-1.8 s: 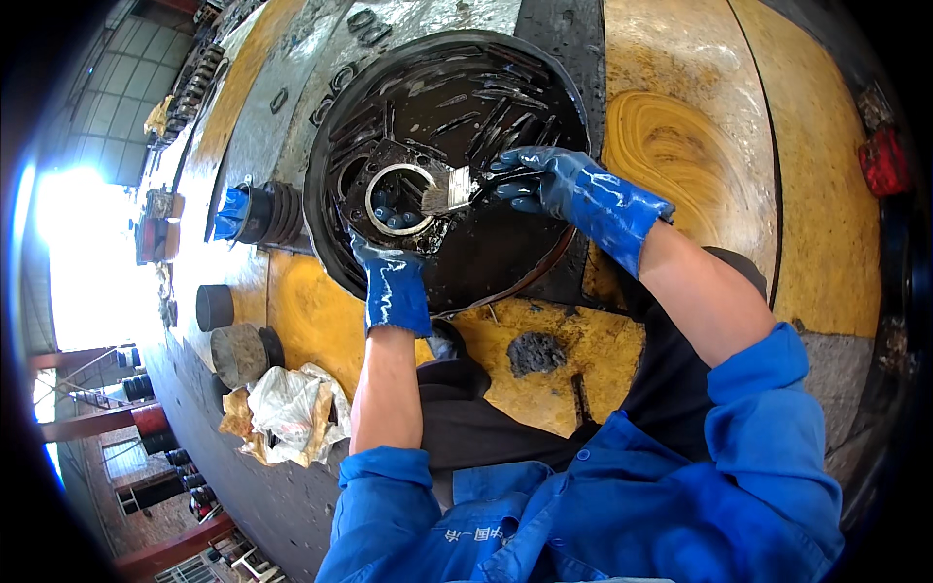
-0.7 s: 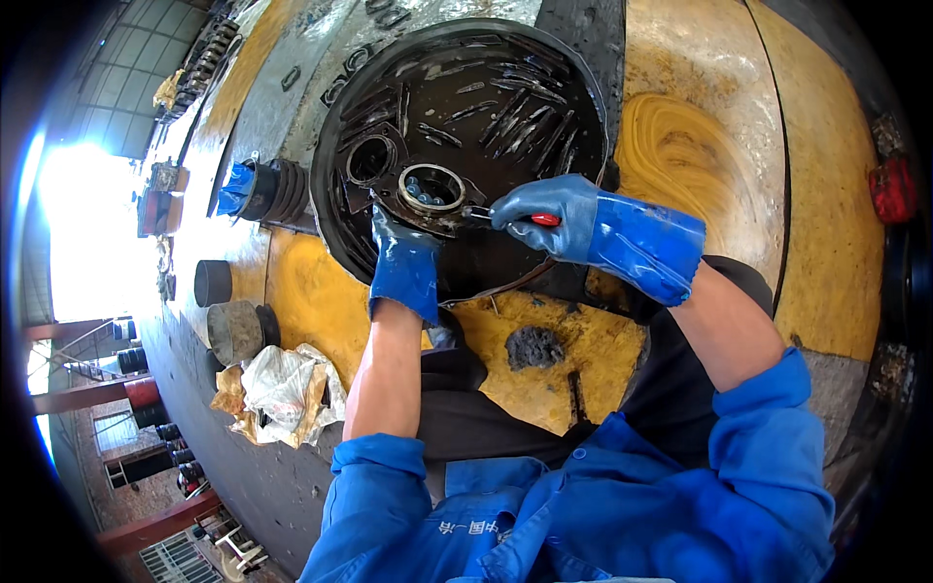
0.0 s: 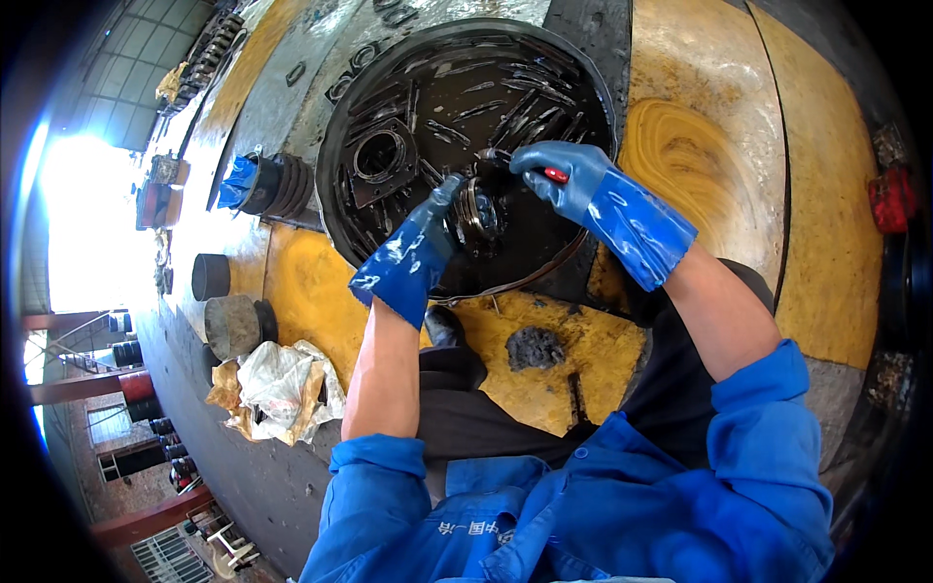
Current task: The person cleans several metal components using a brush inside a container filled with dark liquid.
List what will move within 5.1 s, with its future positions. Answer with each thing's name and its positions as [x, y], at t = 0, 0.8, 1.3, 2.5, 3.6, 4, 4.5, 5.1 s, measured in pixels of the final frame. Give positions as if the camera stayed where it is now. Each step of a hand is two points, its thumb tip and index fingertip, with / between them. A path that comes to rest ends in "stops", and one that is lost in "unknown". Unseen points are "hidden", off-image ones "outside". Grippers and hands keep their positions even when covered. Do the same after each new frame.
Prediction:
paintbrush with red-tipped handle: [510, 162] [513, 182] [517, 215] [521, 209] [525, 220] [522, 184] [494, 175] [507, 198]
square metal bearing housing with ring: [475, 213] [484, 235] [489, 249] [474, 245] [485, 243] [455, 199] [463, 186] [481, 189]
left hand: [446, 183]/[467, 182] [464, 248]/[479, 222] [470, 263]/[489, 237] [460, 224]/[471, 220] [467, 220]/[479, 241] [435, 194]/[446, 200] [466, 202]/[460, 188] [474, 208]/[476, 196]
right hand: [530, 182]/[520, 169] [530, 189]/[517, 179] [521, 225]/[513, 223] [514, 193]/[518, 193] [530, 227]/[526, 220] [537, 210]/[519, 201] [512, 187]/[501, 176] [517, 168]/[507, 176]

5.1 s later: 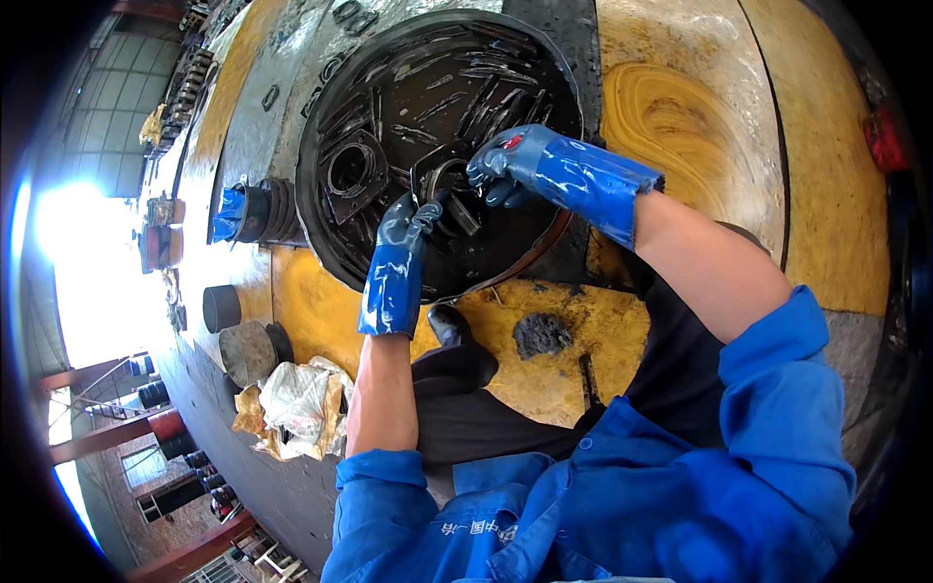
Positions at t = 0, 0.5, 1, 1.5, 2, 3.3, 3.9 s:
paintbrush with red-tipped handle: [474, 192] [469, 206] [473, 195] [485, 196] [484, 192] [413, 160] [421, 183]
square metal bearing housing with ring: [443, 189] [441, 194] [463, 225] [465, 229] [470, 219] [408, 183] [418, 181]
left hand: [438, 210]/[441, 197] [425, 209]/[436, 203] [415, 205]/[435, 204] [438, 206]/[453, 222] [452, 209]/[462, 217] [426, 231]/[426, 202] [408, 235]/[402, 207]
right hand: [478, 161]/[471, 170] [496, 216]/[476, 211] [512, 226]/[494, 225] [513, 217]/[492, 218] [482, 190]/[481, 184] [424, 143]/[423, 140] [429, 140]/[419, 151]

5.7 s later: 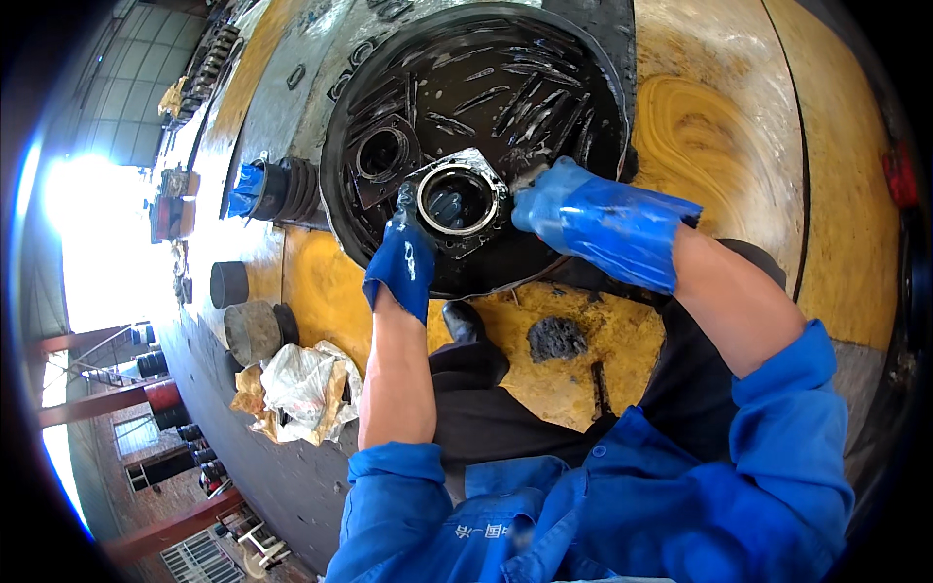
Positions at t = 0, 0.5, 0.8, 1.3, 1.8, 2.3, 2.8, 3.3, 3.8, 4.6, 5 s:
paintbrush with red-tipped handle: [528, 181] [475, 186] [497, 195] [449, 161] [466, 136] [473, 152] [520, 178] [537, 189] [521, 162] [528, 192] [525, 183]
square metal bearing housing with ring: [456, 201] [467, 198] [466, 196] [459, 186] [454, 179] [453, 176] [478, 195] [492, 206] [471, 193] [503, 221] [499, 215]
left hand: [381, 221]/[382, 201] [411, 203]/[430, 201] [426, 188]/[449, 207] [442, 204]/[453, 205] [450, 213]/[447, 183] [434, 218]/[417, 180] [435, 178]/[455, 181] [451, 182]/[474, 188] [431, 173]/[456, 179] [501, 193]/[505, 208] [476, 186]/[484, 199]
right hand: [554, 225]/[544, 221] [507, 237]/[491, 231] [522, 227]/[495, 224] [452, 157]/[438, 150] [476, 121]/[465, 120] [490, 134]/[476, 133] [522, 176]/[509, 175] [544, 194]/[526, 189] [555, 176]/[534, 172] [549, 208]/[533, 209] [528, 174]/[521, 174]

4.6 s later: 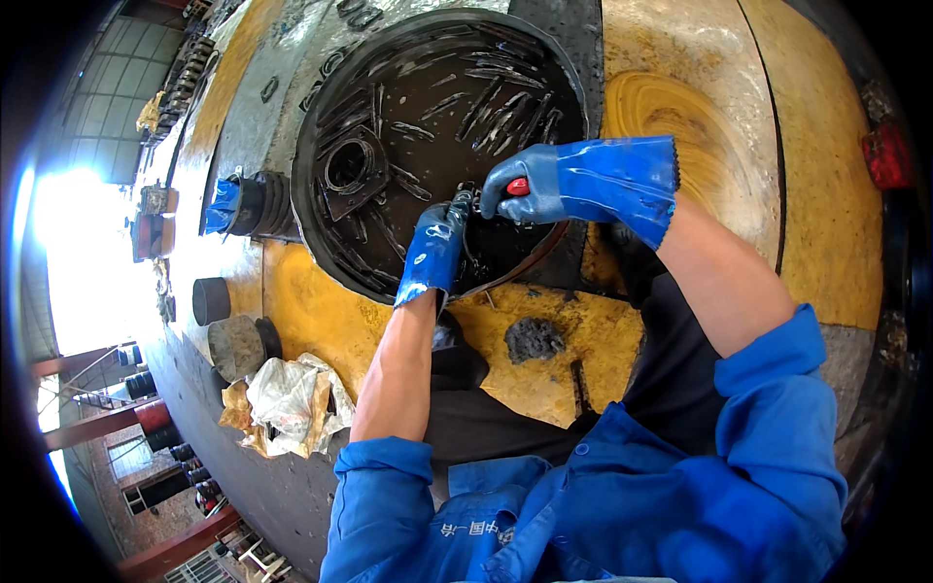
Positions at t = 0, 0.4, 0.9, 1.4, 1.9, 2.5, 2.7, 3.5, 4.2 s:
paintbrush with red-tipped handle: [488, 197] [487, 188] [464, 196] [472, 194] [447, 183] [481, 145] [489, 102] [407, 176] [460, 213]
square metal bearing housing with ring: [468, 226] [462, 221] [434, 196] [433, 193] [435, 198] [413, 189] [412, 183] [426, 165] [418, 191]
left hand: [465, 199]/[471, 213] [438, 194]/[448, 206] [392, 193]/[411, 186] [401, 185]/[410, 173] [406, 177]/[426, 183] [375, 200]/[387, 184] [374, 184]/[395, 167] [387, 165]/[412, 151] [381, 173]/[405, 171]
right hand: [510, 212]/[494, 213] [490, 178]/[484, 179] [472, 157]/[463, 167] [495, 224]/[472, 214] [481, 239]/[458, 224] [495, 132]/[482, 124] [528, 65]/[510, 65] [432, 155]/[420, 151] [487, 235]/[472, 227]

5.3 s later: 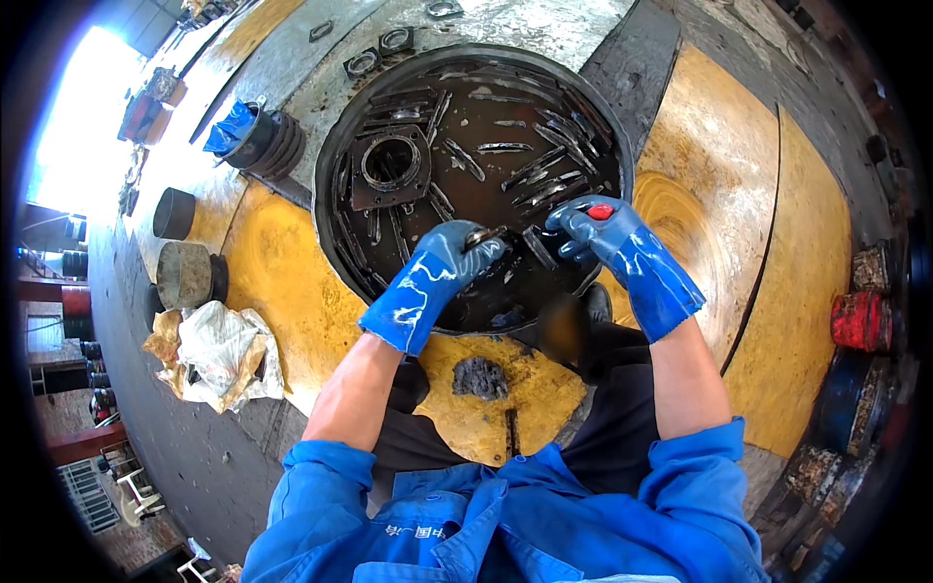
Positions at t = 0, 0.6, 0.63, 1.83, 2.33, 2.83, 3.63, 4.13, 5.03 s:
paintbrush with red-tipped handle: [554, 239] [548, 232] [548, 232] [548, 218] [545, 219] [545, 220] [540, 220] [540, 189] [576, 168]
square metal bearing housing with ring: [487, 242] [501, 259] [500, 258] [448, 221] [430, 197] [434, 197] [441, 195] [441, 200] [388, 30]
left hand: [496, 244]/[487, 244] [514, 270]/[492, 245] [514, 269]/[492, 244] [443, 213]/[438, 202] [406, 184]/[424, 186] [405, 187]/[427, 187] [420, 192]/[451, 189] [431, 203]/[461, 199] [369, 45]/[407, 42]
right hand: [561, 216]/[553, 218] [549, 218]/[546, 217] [550, 217]/[546, 216] [550, 198]/[548, 199] [548, 198]/[547, 199] [549, 199]/[548, 202] [549, 200]/[546, 200] [563, 189]/[545, 178] [596, 161]/[591, 155]

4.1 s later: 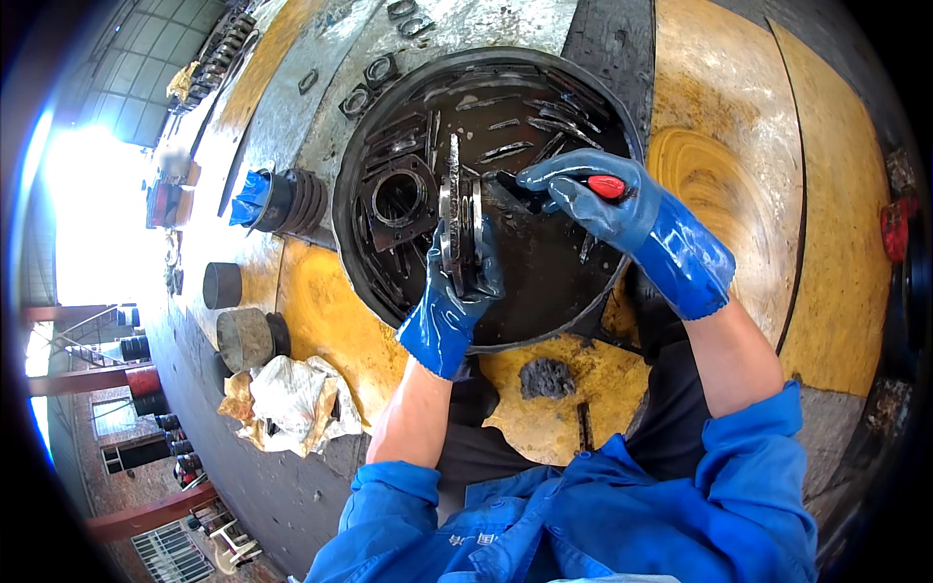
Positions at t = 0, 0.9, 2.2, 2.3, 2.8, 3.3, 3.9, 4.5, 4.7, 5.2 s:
paintbrush with red-tipped handle: [535, 191] [573, 155] [549, 183] [539, 198] [527, 227] [533, 230] [538, 227] [537, 231] [557, 229] [526, 250]
square metal bearing housing with ring: [459, 219] [358, 74] [328, 108] stops
square metal bearing housing with ring: [399, 200] [399, 200] [399, 200] [399, 200] [399, 200] [400, 194] [398, 192] [446, 233] [508, 266] [495, 282]
left hand: [444, 228]/[470, 217] [337, 97]/[373, 81] [467, 234]/[473, 223] [475, 231]/[480, 223] [474, 217]/[451, 200] [430, 235]/[410, 201] [426, 227]/[405, 203] [410, 235]/[414, 229] [483, 248]/[486, 250] [493, 263]/[507, 265]
right hand: [558, 185]/[537, 178] [591, 141]/[584, 136] [558, 170]/[550, 164] [547, 184]/[539, 180] [521, 227]/[517, 223] [520, 233]/[516, 227] [523, 230]/[520, 226] [532, 214]/[532, 211] [549, 202]/[548, 209] [541, 260]/[528, 256]

